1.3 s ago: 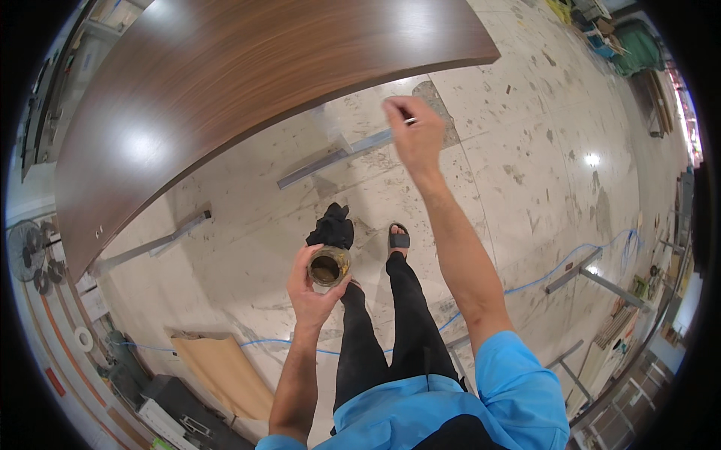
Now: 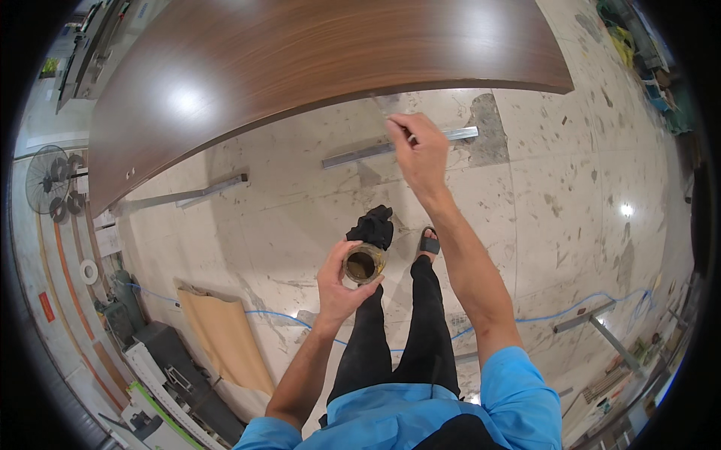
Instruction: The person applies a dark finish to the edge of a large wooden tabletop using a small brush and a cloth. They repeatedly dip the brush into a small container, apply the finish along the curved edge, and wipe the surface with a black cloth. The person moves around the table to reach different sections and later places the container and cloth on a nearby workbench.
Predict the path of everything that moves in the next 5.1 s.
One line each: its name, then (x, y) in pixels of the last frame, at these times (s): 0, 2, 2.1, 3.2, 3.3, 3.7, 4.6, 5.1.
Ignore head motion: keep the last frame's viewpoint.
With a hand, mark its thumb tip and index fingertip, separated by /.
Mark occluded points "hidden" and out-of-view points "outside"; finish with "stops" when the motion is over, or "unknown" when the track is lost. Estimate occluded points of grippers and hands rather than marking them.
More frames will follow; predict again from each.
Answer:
small jar of dark finish: (363, 264) (258, 230) (259, 230) (280, 217) (277, 219) (267, 230) (254, 244) (241, 249)
thin small brush: (386, 117) (250, 238) (249, 239) (314, 189) (321, 161) (335, 113) (277, 140) (271, 138)
black cloth: (373, 228) (253, 205) (253, 205) (284, 192) (281, 194) (273, 206) (259, 218) (243, 224)
left hand: (380, 279)/(357, 242) (267, 241)/(246, 213) (267, 244)/(246, 215) (290, 230)/(274, 202) (288, 232)/(272, 205) (278, 242)/(263, 215) (264, 256)/(248, 229) (252, 260)/(235, 235)
right hand: (394, 126)/(393, 121) (259, 245)/(257, 244) (259, 248)/(257, 247) (316, 196)/(318, 191) (322, 170)/(324, 166) (334, 118)/(336, 114) (277, 142)/(280, 136) (267, 143)/(269, 137)

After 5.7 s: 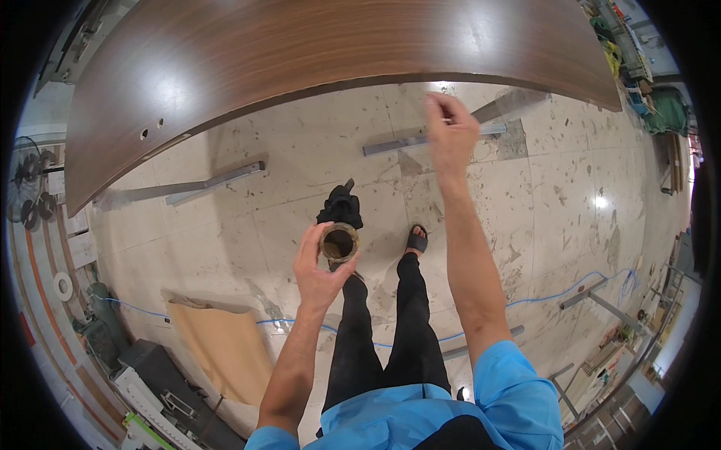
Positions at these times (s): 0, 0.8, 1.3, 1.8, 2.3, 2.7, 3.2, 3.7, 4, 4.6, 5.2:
small jar of dark finish: (339, 243) (320, 254) (307, 258) (308, 259) (310, 260) (307, 262) (311, 259) (311, 258) (306, 259) (290, 265) (278, 271)
thin small brush: (430, 92) (392, 96) (369, 102) (357, 101) (365, 100) (357, 101) (396, 98) (390, 97) (367, 99) (306, 110) (303, 110)
black cloth: (340, 207) (321, 219) (306, 224) (308, 223) (313, 225) (308, 227) (313, 224) (312, 223) (307, 224) (288, 231) (275, 238)
left hand: (355, 256)/(328, 224) (336, 264)/(307, 235) (322, 269)/(296, 241) (322, 269)/(296, 241) (323, 269)/(297, 241) (322, 271)/(294, 244) (325, 268)/(298, 241) (325, 267)/(298, 240) (322, 269)/(294, 242) (306, 274)/(277, 248) (295, 281)/(264, 256)
right hand: (428, 101)/(427, 95) (385, 102)/(387, 96) (364, 109)/(362, 105) (372, 106)/(370, 103) (370, 108)/(370, 106) (366, 109)/(369, 108) (393, 104)/(394, 103) (379, 103)/(378, 103) (358, 110)/(360, 108) (310, 111)/(313, 108) (294, 116)/(296, 115)

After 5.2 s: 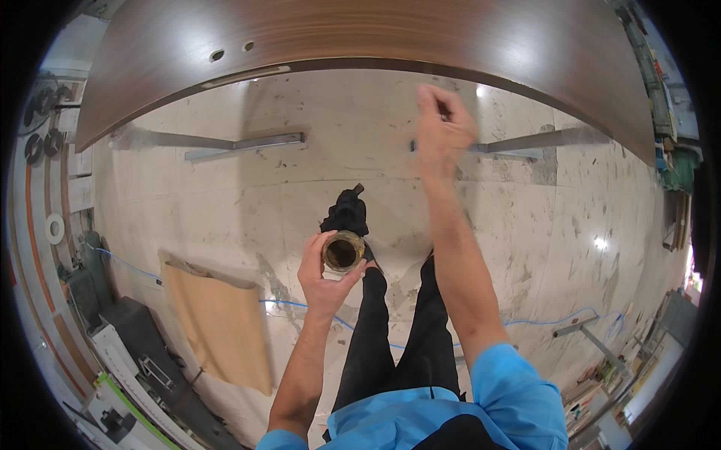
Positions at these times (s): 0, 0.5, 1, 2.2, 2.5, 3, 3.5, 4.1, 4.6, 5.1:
small jar of dark finish: (342, 251) (335, 253) (341, 249) (312, 251) (314, 249) (322, 248) (344, 252) (406, 246) (524, 260) (541, 262)
thin small brush: (425, 85) (437, 83) (406, 84) (331, 77) (391, 79) (400, 82) (489, 96) (535, 118) hidden hidden
black cloth: (346, 214) (338, 215) (346, 211) (313, 214) (314, 213) (328, 211) (359, 214) (426, 209) (516, 226) (640, 153)
left hand: (357, 264)/(331, 231) (350, 264)/(323, 233) (356, 261)/(331, 228) (330, 261)/(301, 232) (331, 260)/(302, 231) (337, 261)/(312, 229) (361, 266)/(338, 230) (419, 262)/(409, 222) (515, 276)/(534, 243) (533, 278)/(550, 243)
right hand: (414, 89)/(414, 89) (424, 91)/(418, 92) (423, 92)/(417, 92) (339, 83)/(342, 86) (378, 84)/(378, 90) (410, 86)/(409, 90) (499, 106)/(498, 108) (533, 131)/(529, 132) (533, 227)/(528, 215) (647, 153)/(646, 153)

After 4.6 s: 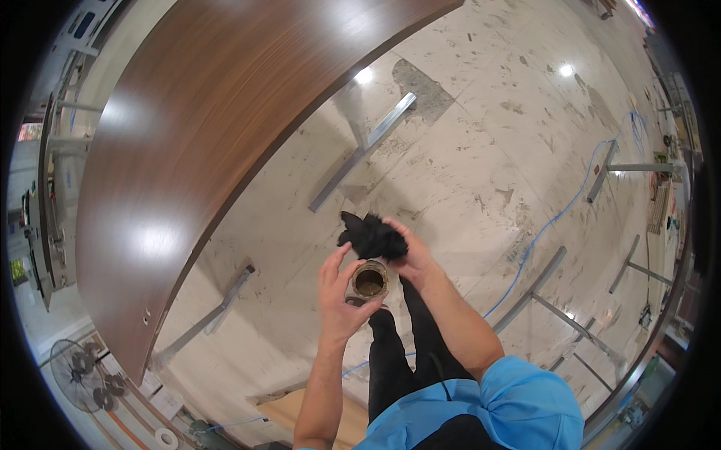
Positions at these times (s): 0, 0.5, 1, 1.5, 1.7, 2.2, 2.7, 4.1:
small jar of dark finish: (370, 280) (383, 270) (345, 338) (343, 380) (350, 375) (359, 342) (370, 347) (340, 336)
thin small brush: hidden hidden hidden (193, 366) (215, 304) (414, 11) (190, 280) hidden
black cloth: (373, 236) (440, 8) (270, 146) (216, 394) (265, 308) (449, 10) (229, 255) (276, 151)
left hand: (380, 293)/(362, 262) (394, 284)/(374, 250) (361, 347)/(333, 326) (358, 386)/(334, 371) (366, 381)/(341, 364) (375, 350)/(350, 329) (386, 355)/(361, 334) (356, 344)/(325, 325)
right hand: (391, 219)/(378, 215) outside (259, 149)/(263, 147) (198, 366)/(203, 366) (266, 287)/(269, 287) (417, 12)/(420, 10) (199, 285)/(201, 282) (240, 184)/(240, 182)

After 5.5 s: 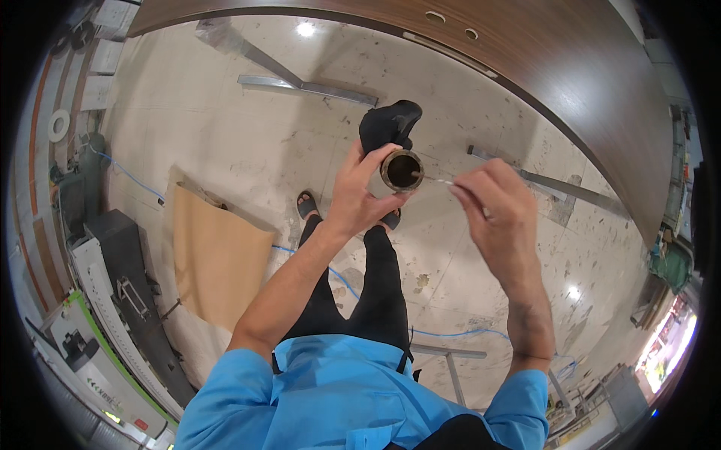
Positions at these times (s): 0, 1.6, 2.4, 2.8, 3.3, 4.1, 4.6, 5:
small jar of dark finish: (402, 171) (418, 167) (386, 166) (375, 176) (363, 180) (328, 180) (317, 182) (315, 179)
thin small brush: (444, 181) (439, 178) (526, 123) (508, 106) (467, 80) (449, 68) (437, 61) (431, 61)
black cloth: (388, 125) (411, 130) (389, 131) (378, 143) (366, 144) (328, 145) (316, 147) (315, 145)
left hand: (406, 192)/(399, 148) (414, 182)/(416, 143) (389, 184)/(388, 145) (378, 194)/(377, 159) (366, 197)/(366, 159) (336, 197)/(330, 160) (324, 198)/(316, 163) (322, 195)/(315, 161)
right hand: (461, 193)/(465, 185) (445, 189)/(449, 185) (520, 131)/(521, 128) (505, 106)/(508, 103) (470, 91)/(473, 88) (446, 73)/(449, 69) (441, 68)/(443, 66) (440, 71)/(442, 68)

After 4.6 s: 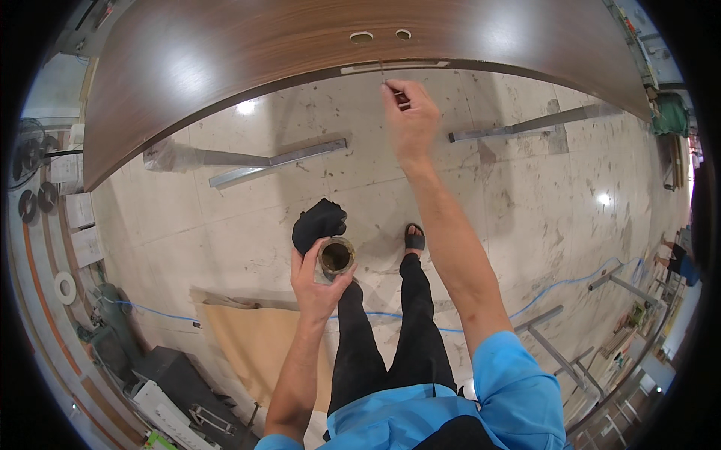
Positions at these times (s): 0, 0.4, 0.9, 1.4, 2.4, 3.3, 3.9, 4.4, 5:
small jar of dark finish: (336, 256) (333, 255) (340, 254) (344, 252) (314, 264) (285, 281) (238, 278) (234, 270) (216, 264)
thin small brush: (384, 81) (379, 84) (411, 83) (434, 82) (316, 91) (238, 115) (211, 131) (235, 120) (284, 105)
black cloth: (318, 224) (315, 223) (322, 220) (328, 217) (296, 233) (264, 251) (219, 253) (217, 242) (206, 235)
left hand: (350, 267)/(326, 239) (347, 265)/(324, 238) (353, 264)/(329, 235) (359, 263)/(335, 234) (329, 274)/(304, 248) (301, 287)/(272, 265) (253, 284)/(225, 265) (248, 276)/(220, 255) (228, 274)/(207, 248)
right hand: (391, 86)/(392, 82) (392, 90)/(392, 85) (408, 92)/(406, 90) (442, 89)/(442, 88) (327, 96)/(327, 94) (242, 122)/(245, 118) (217, 140)/(220, 135) (238, 126)/(241, 124) (286, 113)/(287, 113)

